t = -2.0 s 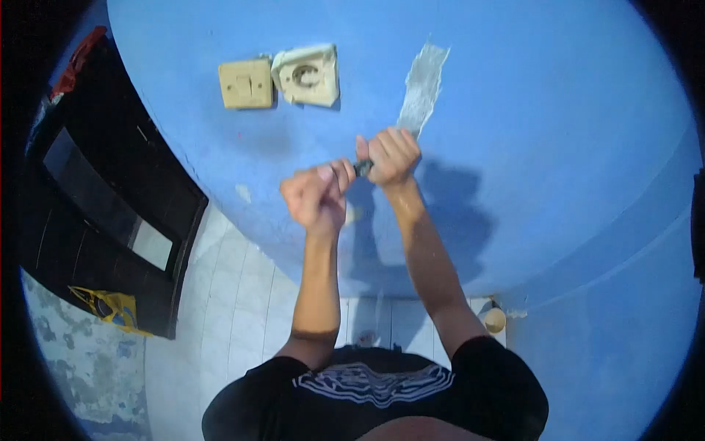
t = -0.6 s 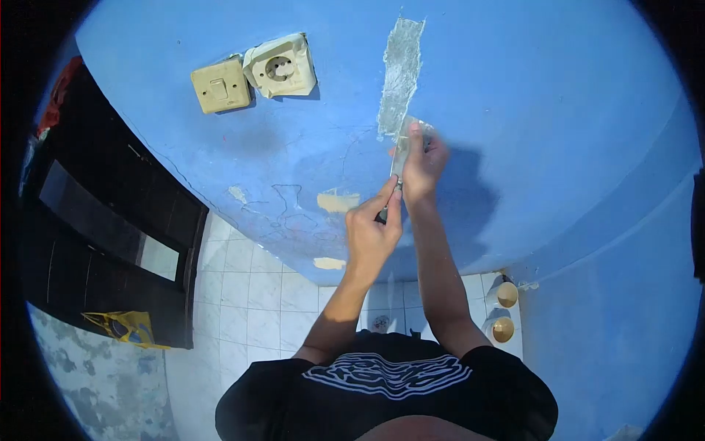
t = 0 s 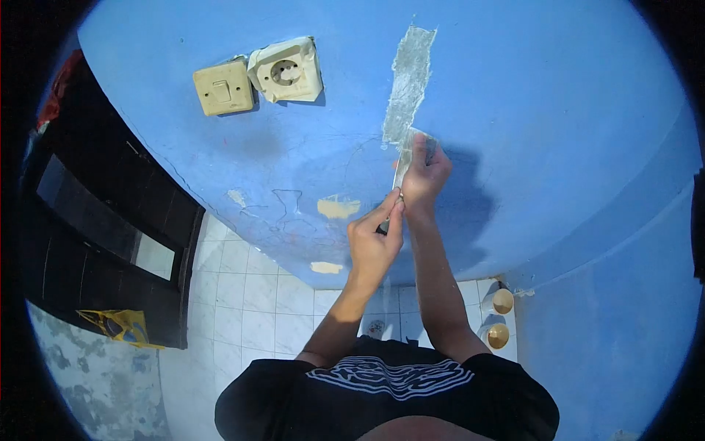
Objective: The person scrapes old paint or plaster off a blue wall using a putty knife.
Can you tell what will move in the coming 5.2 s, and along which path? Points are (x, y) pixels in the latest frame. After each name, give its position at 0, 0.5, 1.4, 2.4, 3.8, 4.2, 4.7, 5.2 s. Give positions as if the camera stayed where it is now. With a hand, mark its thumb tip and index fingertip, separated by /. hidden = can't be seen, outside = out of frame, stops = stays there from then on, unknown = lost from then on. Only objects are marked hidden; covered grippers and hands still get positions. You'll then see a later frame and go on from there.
metal putty knife with dark handle: (401, 180) (406, 172) (405, 175) (407, 169) (415, 152) (417, 154) (415, 165) (418, 155)
left hand: (399, 201)/(394, 185) (404, 195)/(399, 182) (402, 200)/(397, 187) (405, 196)/(397, 180) (411, 180)/(404, 165) (411, 185)/(406, 170) (412, 192)/(406, 176) (415, 183)/(408, 166)
right hand: (420, 130)/(408, 140) (427, 128)/(412, 136) (426, 129)/(407, 140) (427, 129)/(413, 149) (436, 111)/(424, 130) (434, 111)/(418, 127) (430, 121)/(417, 131) (435, 107)/(421, 114)

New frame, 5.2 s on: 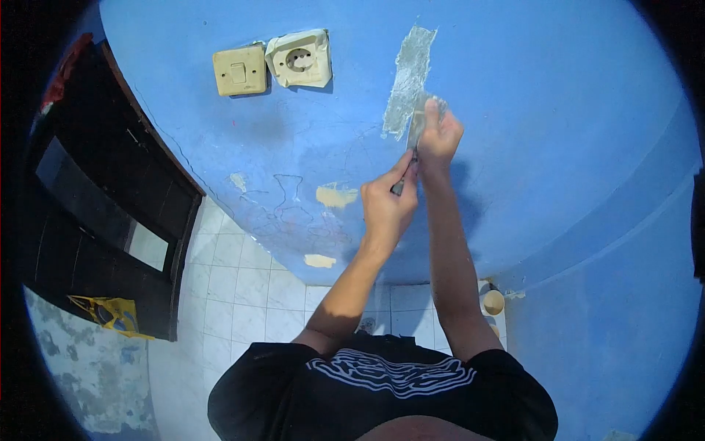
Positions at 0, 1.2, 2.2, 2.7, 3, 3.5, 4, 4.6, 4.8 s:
metal putty knife with dark handle: (415, 141) (396, 151) (396, 128) (408, 165) (388, 135) (373, 138) (387, 128) (379, 142) (388, 140)
left hand: (412, 167)/(406, 151) (399, 180)/(394, 158) (395, 152)/(392, 132) (387, 190)/(390, 165) (372, 165)/(374, 140) (361, 164)/(366, 145) (375, 151)/(374, 148) (371, 167)/(370, 150) (379, 170)/(380, 131)
right hand: (433, 99)/(419, 106) (400, 117)/(392, 140) (404, 99)/(392, 118) (421, 291)/(422, 286) (422, 374)/(426, 375) (402, 230)/(408, 219) (372, 157)/(370, 132) (389, 160)/(390, 139) (396, 132)/(377, 135)

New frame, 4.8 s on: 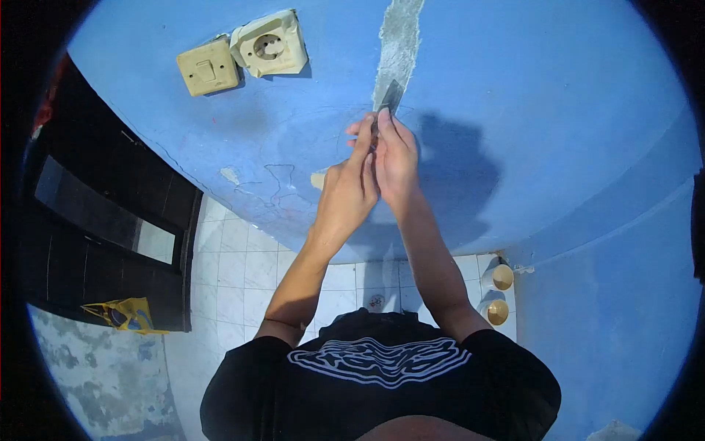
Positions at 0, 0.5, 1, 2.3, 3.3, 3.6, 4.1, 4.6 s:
metal putty knife with dark handle: (378, 125) (380, 113) (378, 118) (385, 123) (386, 129) (386, 123) (386, 132) (393, 125)
left hand: (369, 158)/(367, 115) (371, 145)/(367, 107) (380, 151)/(369, 110) (384, 156)/(371, 118) (385, 152)/(374, 118) (386, 156)/(375, 123) (385, 156)/(373, 127) (390, 148)/(378, 118)
right hand: (386, 114)/(366, 119) (396, 94)/(367, 109) (392, 97)/(365, 114) (400, 95)/(374, 119) (402, 94)/(373, 120) (402, 97)/(375, 122) (399, 99)/(375, 123) (409, 90)/(383, 114)

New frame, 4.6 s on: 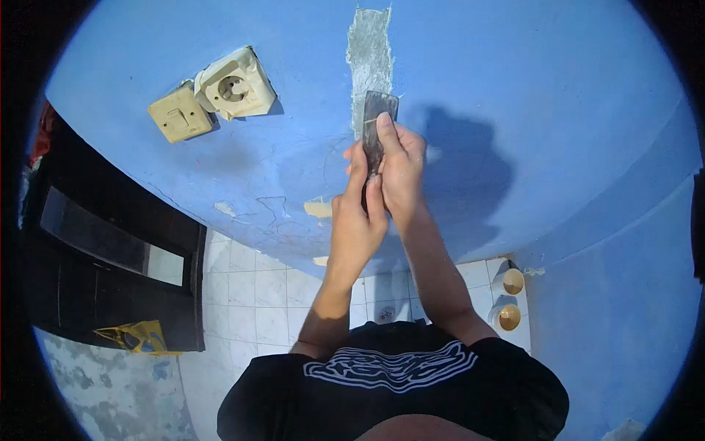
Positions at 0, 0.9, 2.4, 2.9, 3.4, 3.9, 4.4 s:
metal putty knife with dark handle: (373, 157) (374, 162) (362, 178) (363, 155) (361, 162) (363, 166) (365, 167)
left hand: (373, 181)/(358, 148) (377, 185)/(357, 153) (362, 211)/(341, 178) (356, 188)/(348, 165) (356, 194)/(348, 168) (358, 197)/(349, 170) (362, 200)/(353, 173)
right hand: (387, 116)/(362, 145) (379, 120)/(364, 147) (374, 132)/(359, 160) (380, 108)/(364, 142) (381, 113)/(370, 148) stops

